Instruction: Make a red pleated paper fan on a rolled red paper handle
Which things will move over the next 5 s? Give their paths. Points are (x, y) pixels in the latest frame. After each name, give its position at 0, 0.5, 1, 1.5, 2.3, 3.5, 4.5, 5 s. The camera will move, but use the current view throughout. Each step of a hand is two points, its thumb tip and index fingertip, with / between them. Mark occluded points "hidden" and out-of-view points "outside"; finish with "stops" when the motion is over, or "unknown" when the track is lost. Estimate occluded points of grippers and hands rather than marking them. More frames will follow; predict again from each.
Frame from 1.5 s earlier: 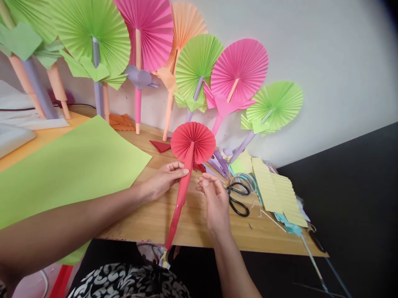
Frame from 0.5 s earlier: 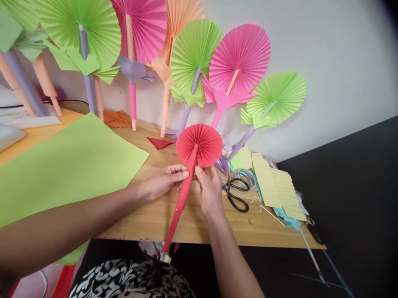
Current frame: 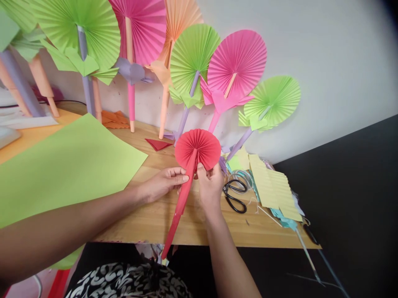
red pleated paper fan with handle: (192, 167) (192, 168) (191, 167) (185, 162) (184, 167) (198, 151) (199, 180) (176, 187)
left hand: (190, 177)/(189, 180) (191, 180)/(187, 183) (190, 180)/(186, 183) (188, 172)/(185, 175) (182, 162)/(175, 173) (217, 185)/(212, 183) (133, 207)/(141, 194) (124, 186)/(131, 168)
right hand: (199, 163)/(201, 159) (198, 161)/(196, 158) (194, 167)/(192, 168) (191, 177)/(191, 164) (183, 189)/(187, 178) (197, 210)/(189, 212) (227, 231)/(217, 228) (199, 216)/(199, 201)

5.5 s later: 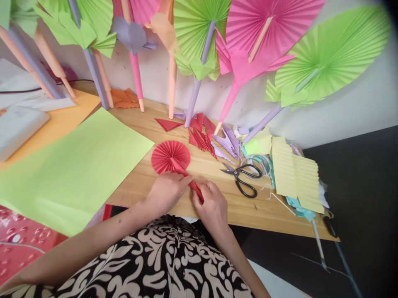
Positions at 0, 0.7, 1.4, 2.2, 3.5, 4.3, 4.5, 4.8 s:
black-handled scissors: (241, 175) (241, 175) (248, 178) (250, 181) (265, 181) outside (388, 266) (356, 238)
thin white tape roll: hidden hidden hidden (258, 169) (236, 175) (351, 232) (339, 233) (316, 213)
left hand: (185, 185)/(188, 181) (179, 179)/(187, 171) (187, 181)/(188, 178) (188, 183)/(189, 183) (210, 198)/(208, 196) (275, 174)/(263, 175) (263, 165)/(262, 166) (262, 161)/(257, 161)
right hand: (196, 189)/(194, 187) (229, 195)/(224, 184) (250, 184)/(247, 169) (252, 184)/(251, 171) (257, 183)/(255, 164) (394, 263)/outside (378, 258)/(390, 245) (347, 232)/(355, 218)

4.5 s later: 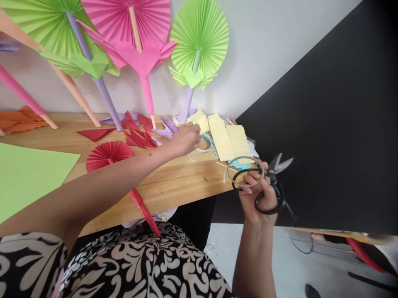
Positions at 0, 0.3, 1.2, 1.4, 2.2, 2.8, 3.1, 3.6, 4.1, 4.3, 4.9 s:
black-handled scissors: (266, 180) (249, 170) (193, 166) (187, 163) (175, 199) (157, 208) (162, 203) (164, 200) (173, 199) (189, 183) (196, 169)
thin white tape roll: (245, 171) (230, 164) (179, 160) (174, 159) (136, 161) (150, 169) (154, 169) (154, 168) (154, 196) stops
small white tape piece: hidden hidden hidden hidden hidden hidden hidden hidden (134, 176) (129, 173) (145, 190)
left hand: (196, 142)/(198, 144) (194, 140)/(192, 140) (164, 176)/(164, 179) (153, 175)/(153, 179) (115, 180)/(122, 186) (128, 193)/(130, 198) (135, 192)/(132, 199) (137, 187)/(135, 194) (134, 178)/(135, 186) (129, 175)/(132, 184) (145, 191)/(142, 195)
right hand: (259, 177)/(266, 166) (242, 169)/(247, 157) (185, 166)/(189, 150) (179, 164)/(184, 149) (168, 196)/(160, 182) (144, 213)/(137, 211) (151, 209)/(142, 200) (153, 208)/(145, 198) (167, 210)/(157, 184) (179, 185)/(180, 167) (152, 188)/(147, 185)

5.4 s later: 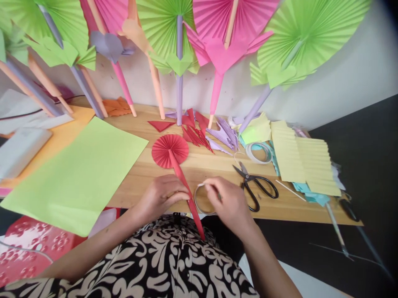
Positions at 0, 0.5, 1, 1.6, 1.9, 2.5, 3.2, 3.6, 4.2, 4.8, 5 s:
red pleated paper fan with handle: (175, 166) (175, 166) (175, 166) (168, 166) (168, 159) (174, 159) (173, 158) (173, 158) (173, 159) stops
thin white tape roll: (206, 198) (206, 197) (222, 179) (230, 179) stops
small white tape piece: (201, 185) hidden hidden (202, 190) (195, 181) (184, 165) (180, 162) hidden hidden hidden hidden
left hand: (189, 195)/(187, 197) (172, 182)/(171, 193) (172, 183)/(175, 191) (169, 177)/(176, 179) (174, 171)/(181, 169) (176, 170)/(179, 171) stops
right hand: (210, 186)/(205, 187) (212, 204)/(207, 192) (218, 179)/(216, 166) (196, 186)/(188, 169) (203, 178)/(193, 169) (191, 169)/(184, 166) (186, 164)/(183, 167) (184, 165)/(182, 168) (184, 167)/(179, 165) (184, 170)/(177, 166) (182, 173)/(177, 167)

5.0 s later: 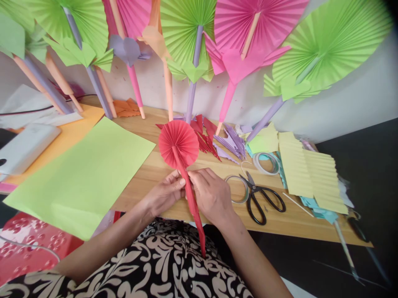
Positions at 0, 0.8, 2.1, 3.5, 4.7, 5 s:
thin white tape roll: (236, 190) (236, 190) (218, 206) (220, 192) (220, 186) (220, 187)
left hand: (188, 179)/(189, 177) (184, 178)/(182, 174) (214, 212)/(213, 213) (199, 194)/(199, 197) (219, 203)/(214, 209) (216, 208)/(206, 205)
right hand: (191, 181)/(186, 175) (204, 204)/(200, 198) (225, 212)/(219, 213) (223, 207)/(216, 203) (223, 213)/(217, 204) (264, 202)/(261, 191)

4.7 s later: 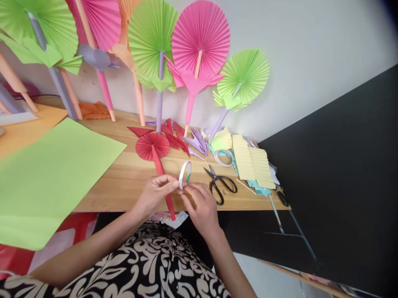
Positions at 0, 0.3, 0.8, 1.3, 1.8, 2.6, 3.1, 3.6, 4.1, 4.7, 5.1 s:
black-handled scissors: (218, 181) (218, 183) (213, 193) (195, 210) (191, 208) (194, 208) (193, 210) (222, 199) (216, 183) stops
thin white tape roll: (185, 175) (184, 174) (175, 172) (175, 177) (173, 180) (176, 179) (179, 190) (175, 180) (182, 182) (201, 168) (201, 168)
left hand: (180, 182)/(179, 189) (176, 184)/(171, 186) (169, 182)/(167, 186) (164, 186)/(163, 190) (164, 190)/(162, 194) (168, 188)/(166, 193) (169, 186)/(167, 192) (166, 179)/(165, 184) (172, 182)/(173, 188) (168, 181)/(166, 187) (155, 178)/(163, 179)
right hand: (186, 194)/(182, 187) (220, 185)/(219, 177) (213, 196)/(212, 182) (195, 211)/(182, 205) (192, 210)/(178, 208) (194, 208)/(180, 208) (189, 212)/(179, 208) (212, 197)/(210, 189) (202, 177)/(196, 169) (175, 179)/(172, 179) (172, 175)/(170, 180)

